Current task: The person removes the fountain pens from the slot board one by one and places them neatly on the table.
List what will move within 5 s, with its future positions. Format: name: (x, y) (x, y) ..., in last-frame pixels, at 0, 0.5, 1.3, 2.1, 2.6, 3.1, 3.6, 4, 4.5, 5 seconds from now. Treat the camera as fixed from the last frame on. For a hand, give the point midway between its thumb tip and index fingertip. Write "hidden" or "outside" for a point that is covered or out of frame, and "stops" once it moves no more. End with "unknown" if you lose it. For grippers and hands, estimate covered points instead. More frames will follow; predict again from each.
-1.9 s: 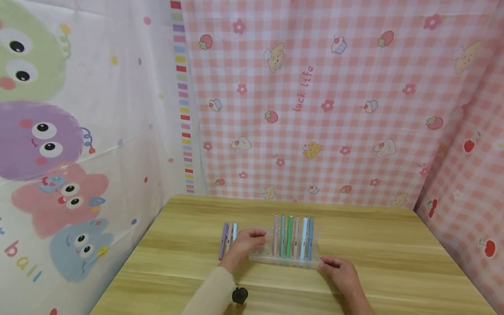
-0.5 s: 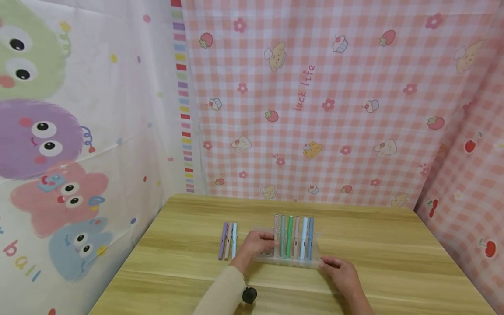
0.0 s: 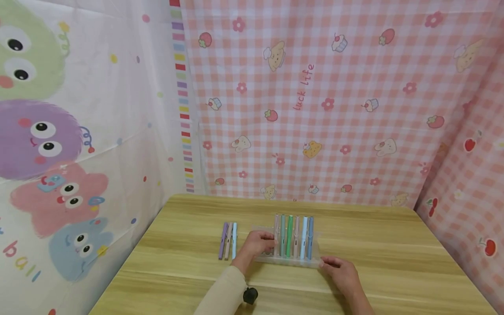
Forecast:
pale pink fountain pen: (277, 234) (276, 233) (274, 230) (273, 220) (257, 207) (242, 203) (229, 204) (222, 207) (215, 216) (210, 229)
left hand: (274, 237) (274, 235) (272, 229) (272, 220) (258, 206) (242, 202) (230, 204) (223, 206) (216, 215) (212, 227)

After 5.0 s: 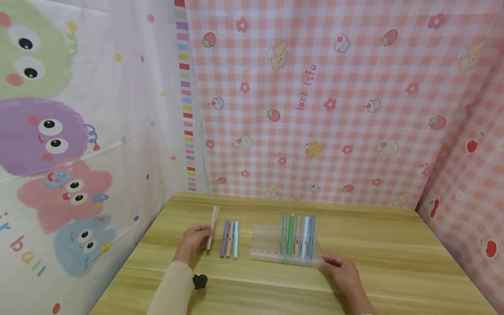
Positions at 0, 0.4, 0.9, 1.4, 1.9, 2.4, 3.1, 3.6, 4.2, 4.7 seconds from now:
pale pink fountain pen: (212, 227) (214, 233) (216, 235) (217, 235) (217, 237) stops
left hand: (214, 225) (215, 230) (217, 231) (219, 232) (218, 232) (219, 234) (219, 234) (225, 223) (242, 218) (260, 229)

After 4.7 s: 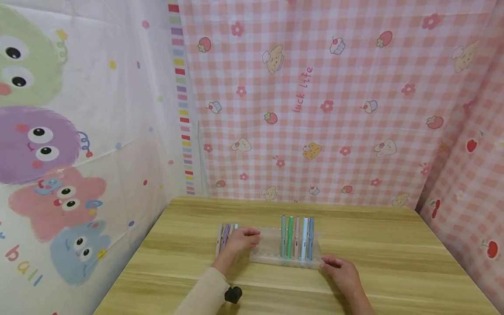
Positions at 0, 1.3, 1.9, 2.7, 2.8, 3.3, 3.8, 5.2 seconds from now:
gray-teal fountain pen: (283, 236) (284, 237) (284, 236) (283, 231) (281, 231) (276, 224) (271, 220) (239, 210)
left hand: (259, 232) (281, 236) (282, 238) (281, 232) (280, 230) (275, 222) (271, 217) (241, 207)

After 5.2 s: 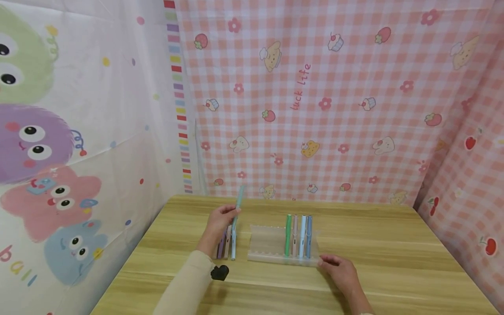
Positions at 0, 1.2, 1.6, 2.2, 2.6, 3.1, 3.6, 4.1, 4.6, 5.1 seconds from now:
gray-teal fountain pen: (237, 208) (209, 220) (204, 227) (206, 234) (207, 236) (207, 238) (208, 240) (208, 241) stops
left hand: (239, 206) (212, 218) (207, 224) (208, 231) (209, 232) (209, 234) (209, 236) (209, 236) (209, 235) (212, 230)

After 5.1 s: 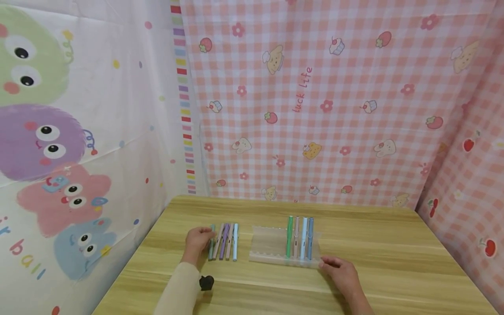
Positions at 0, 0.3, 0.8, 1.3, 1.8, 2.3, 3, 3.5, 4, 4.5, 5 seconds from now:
bright green fountain pen: (290, 237) (290, 237) (290, 237) (290, 237) (290, 237) (290, 237) (289, 237) (289, 237) (287, 233) (281, 227) (268, 221)
left hand: (214, 229) (222, 223) (238, 219) (256, 226) (272, 233) (282, 235) (286, 237) (288, 238) (285, 232) (280, 226) (268, 219)

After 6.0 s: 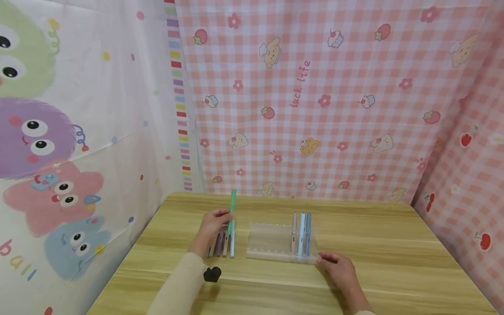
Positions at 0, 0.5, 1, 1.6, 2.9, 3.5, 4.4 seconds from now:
bright green fountain pen: (232, 212) (210, 219) (198, 230) (197, 234) (197, 238) (202, 240) (203, 241)
left hand: (232, 210) (212, 216) (200, 226) (199, 230) (201, 235) (201, 236) (212, 222)

